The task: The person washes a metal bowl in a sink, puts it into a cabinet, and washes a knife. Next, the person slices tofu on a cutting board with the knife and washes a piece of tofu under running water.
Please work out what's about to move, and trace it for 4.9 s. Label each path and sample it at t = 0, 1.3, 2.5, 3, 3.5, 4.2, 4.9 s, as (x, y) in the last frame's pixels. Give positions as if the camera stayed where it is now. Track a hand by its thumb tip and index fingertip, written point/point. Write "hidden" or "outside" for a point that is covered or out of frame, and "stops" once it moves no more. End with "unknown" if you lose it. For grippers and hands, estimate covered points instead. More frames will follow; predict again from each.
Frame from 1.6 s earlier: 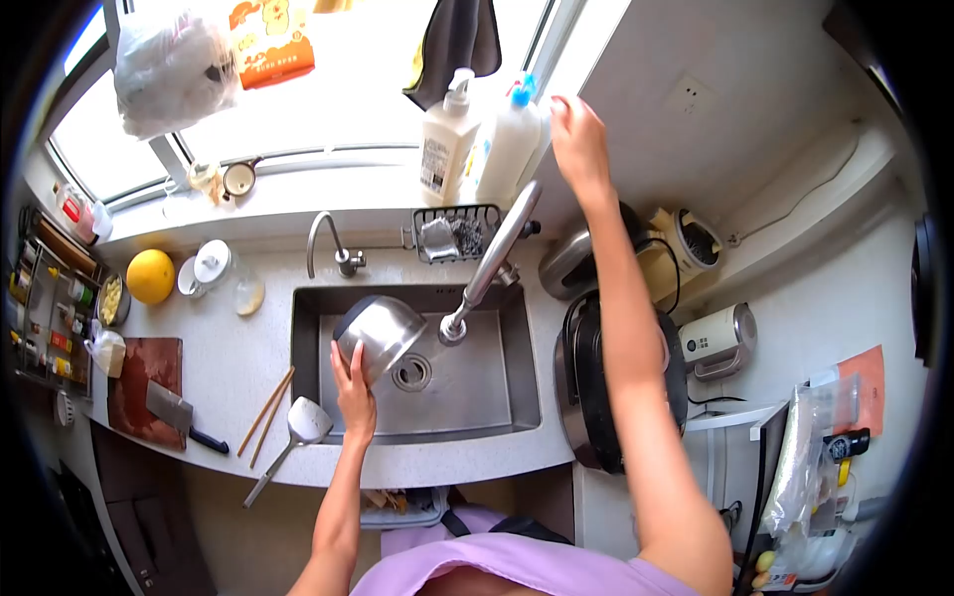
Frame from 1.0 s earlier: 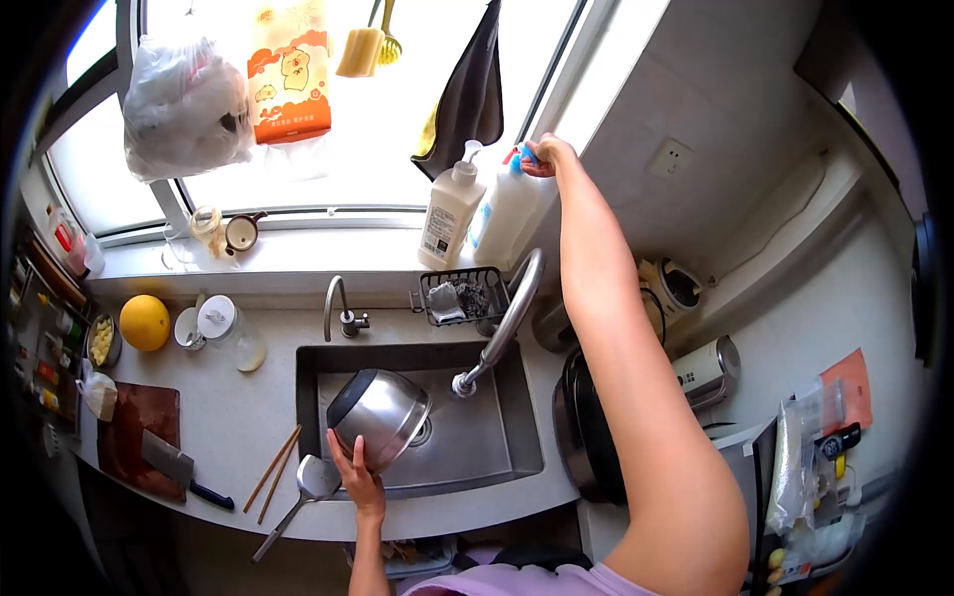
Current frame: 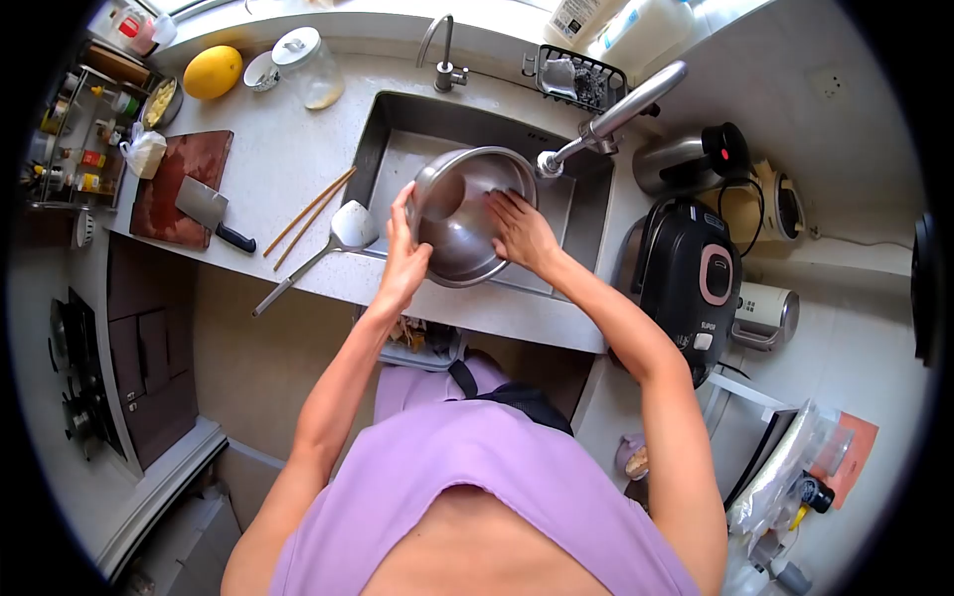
steel bowl with black base: (473, 216) (467, 195) (468, 219) (464, 212) (428, 204) (441, 212) (452, 203)
left hand: (426, 252)/(412, 185) (431, 178)/(422, 131) (444, 193)/(459, 167) (439, 170)/(464, 145) (388, 179)/(397, 123) (379, 223)/(381, 165) (393, 201)/(409, 145)
right hand: (486, 243)/(483, 209) (467, 265)/(457, 255) (404, 293)/(404, 243) (420, 286)/(413, 254) (438, 274)/(432, 263) (417, 242)/(424, 197) (404, 245)/(393, 209)

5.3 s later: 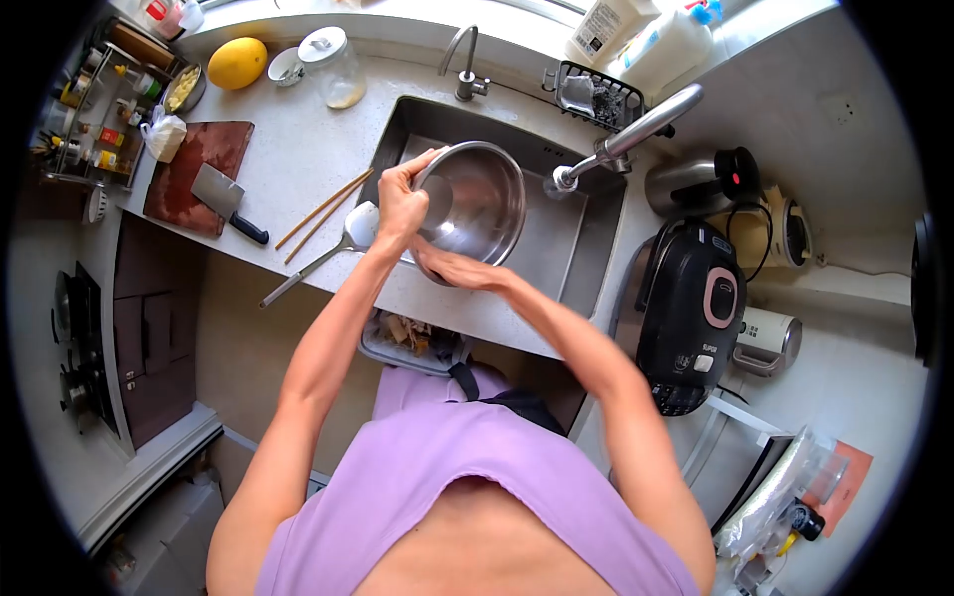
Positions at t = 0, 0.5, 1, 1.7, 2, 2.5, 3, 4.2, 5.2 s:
steel bowl with black base: (467, 210) (464, 210) (456, 216) (489, 211) (483, 203) (523, 206) (524, 206) (522, 212) (525, 201)
left hand: (423, 189)/(444, 150) (438, 176)/(456, 146) (423, 183)/(454, 154) (448, 185)/(471, 156) (450, 184)/(456, 162) (490, 205)/(490, 171) (490, 204)/(491, 172) (484, 206)/(490, 172) (490, 196)/(496, 160)
right hand: (424, 259)/(409, 237) (428, 268)/(419, 253) (475, 295)/(443, 261) (431, 232)/(429, 209) (523, 239)/(533, 241) (637, 156)/(637, 162) (533, 177)/(528, 175) (556, 205)/(563, 184) (534, 195)/(536, 172)

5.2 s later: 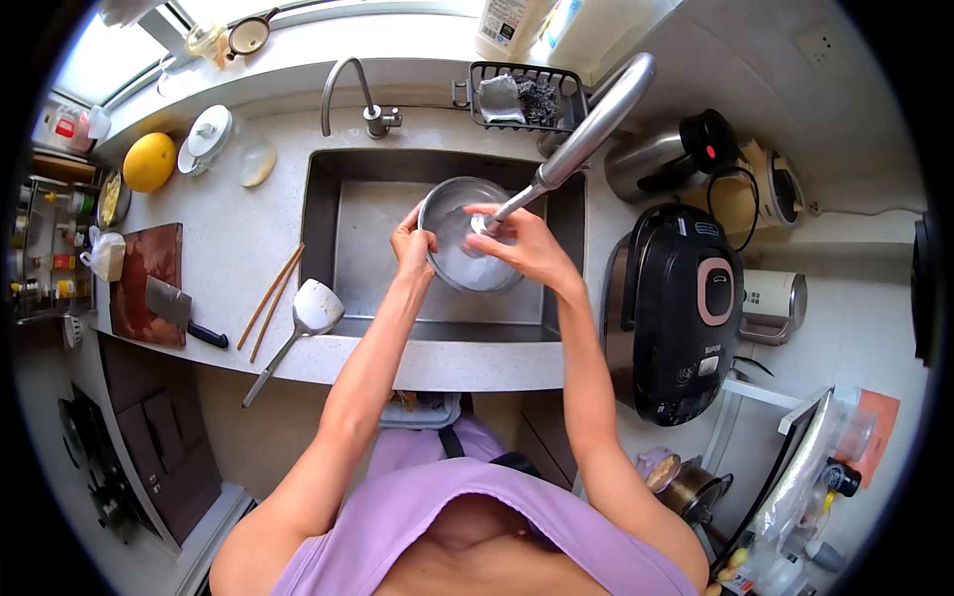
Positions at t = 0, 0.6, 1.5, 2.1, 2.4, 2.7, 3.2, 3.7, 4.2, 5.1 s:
steel bowl with black base: (473, 235) (472, 238) (429, 240) (504, 248) (485, 250) (472, 248) (479, 235) (475, 243) (486, 245) (484, 247)
chrome faucet swivel spray head: (486, 223) (505, 211) stops
left hand: (432, 241)/(429, 197) (430, 234)/(432, 192) (454, 191)/(437, 178) (464, 275)/(463, 256) (438, 263)/(434, 204) (427, 249)/(441, 196) (432, 237)/(448, 188) (436, 247)/(435, 195) (443, 255)/(441, 203) (446, 256)/(444, 205)
right hand: (473, 244)/(470, 212) (504, 263)/(530, 245) (447, 273)/(439, 269) (495, 262)/(500, 237) (467, 271)/(458, 241) (460, 272)/(450, 249) (442, 272)/(436, 254) (443, 260)/(440, 242) (455, 259)/(457, 233) (495, 212)/(469, 208)

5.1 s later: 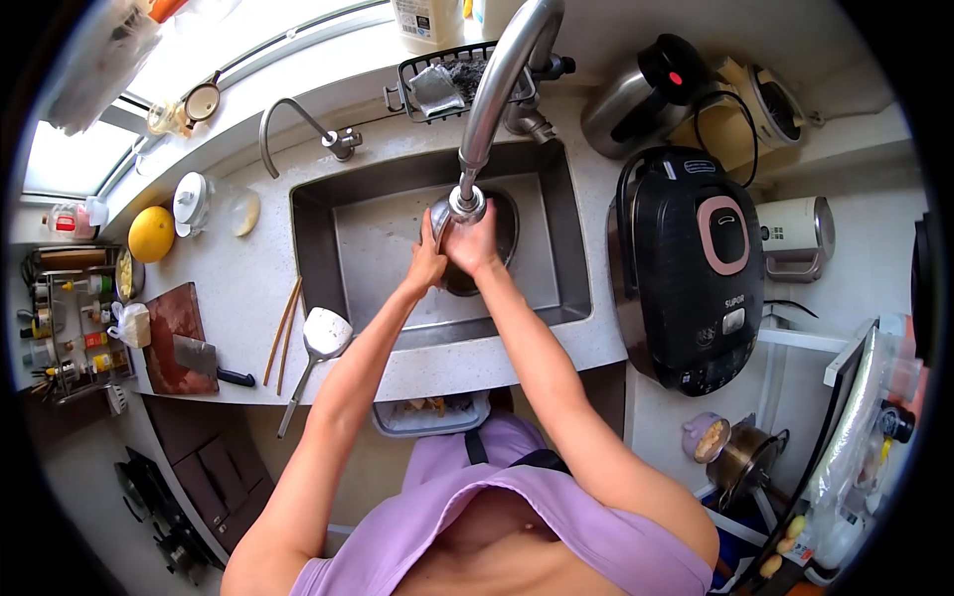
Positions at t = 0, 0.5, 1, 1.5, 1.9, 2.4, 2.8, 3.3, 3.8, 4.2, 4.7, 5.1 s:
steel bowl with black base: (474, 240) (484, 230) (485, 231) (452, 257) (464, 265) (466, 222) (483, 236) (478, 233) (465, 231) (482, 245) (518, 240) (502, 242)
left hand: (438, 258)/(424, 208) (478, 227)/(473, 194) (462, 243)/(448, 225) (484, 228)/(467, 212) (457, 210)/(457, 222) (431, 231)/(435, 233) (443, 275)/(439, 246) (446, 242)/(427, 204) (427, 231)/(416, 207) (446, 235)/(438, 208) (469, 229)/(460, 214) (458, 231)/(446, 213)
right hand: (472, 203)/(445, 205) (506, 213)/(488, 213) (540, 226)/(520, 221) (504, 228)/(486, 233) (484, 247)/(487, 273) (447, 276)/(459, 272) (454, 255)/(461, 232) (430, 258)/(421, 253) (465, 255)/(464, 246) (458, 224)/(426, 227) (487, 209)/(468, 202) (452, 219)/(450, 216)

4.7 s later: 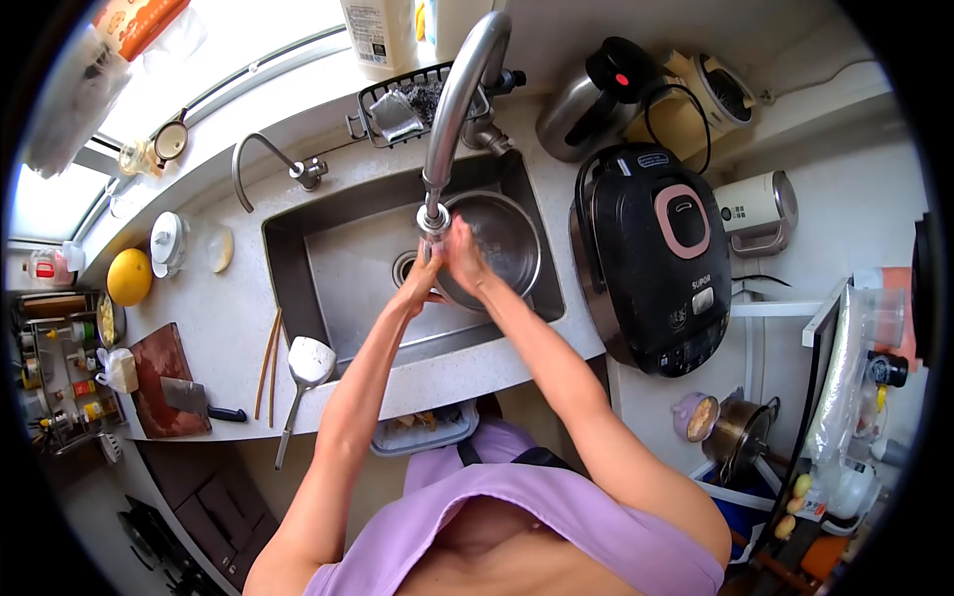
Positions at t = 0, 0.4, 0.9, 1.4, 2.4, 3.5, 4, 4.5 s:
steel bowl with black base: (486, 250) (470, 255) (376, 255) (386, 293) (395, 312) (375, 301) (368, 320) (342, 315)
left hand: (438, 245)/(427, 231) (427, 249)/(414, 232) (353, 295)/(373, 250) (332, 322)/(361, 320) (318, 325)/(339, 325) (323, 320)/(339, 305) (306, 328)/(317, 308) (294, 326)/(316, 310)
right hand: (453, 225)/(434, 219) (420, 238)/(418, 235) (466, 159)/(514, 134) (434, 272)/(421, 278) (454, 279)/(431, 294) (445, 275)/(430, 290) (449, 290)/(425, 295) (433, 283)/(423, 290)

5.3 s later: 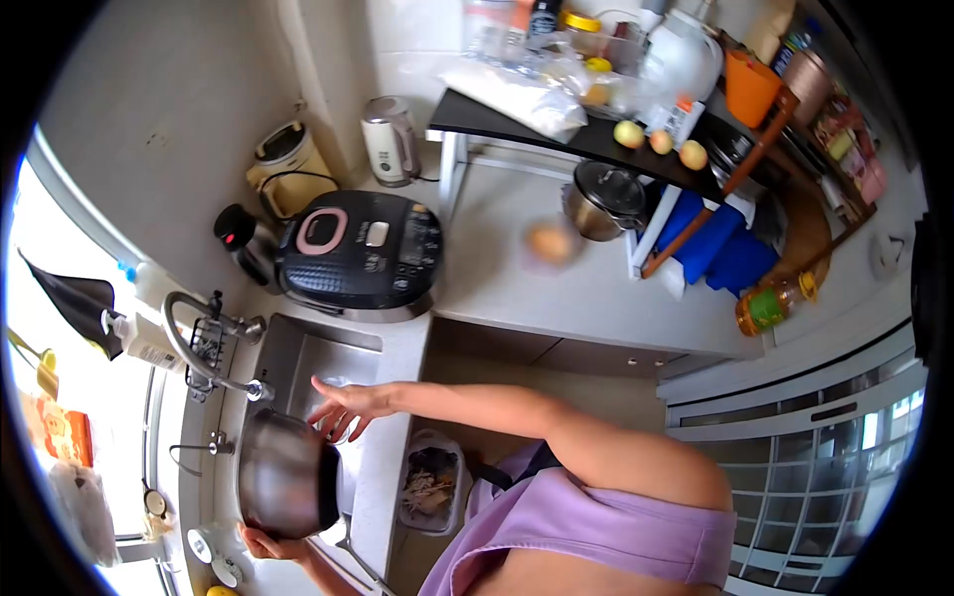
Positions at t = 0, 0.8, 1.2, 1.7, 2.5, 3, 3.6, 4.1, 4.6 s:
steel bowl with black base: (286, 474) (690, 373) (683, 394) (604, 398) (499, 326) (495, 328) hidden hidden hidden
dark brown cabinet door: (484, 346) (484, 346) (481, 338) (491, 362) (441, 382) (450, 377) (500, 342) (491, 340) (491, 340)
left hand: (248, 534)/(256, 516) (515, 378)/(502, 376) (524, 329)/(533, 330) (512, 366)/(506, 369) (446, 409)/(438, 409) (465, 402)/(460, 403) (514, 405)/(507, 397) (455, 586)/(446, 576) (303, 506)/(293, 489)
right hand: (317, 381)/(316, 423) (715, 386)/(707, 378) (706, 411)/(700, 402) (637, 403)/(628, 406) (516, 334)/(513, 338) (524, 338)/(521, 340) (549, 424)/(536, 425) (318, 468)/(305, 460) (404, 570)/(399, 565)

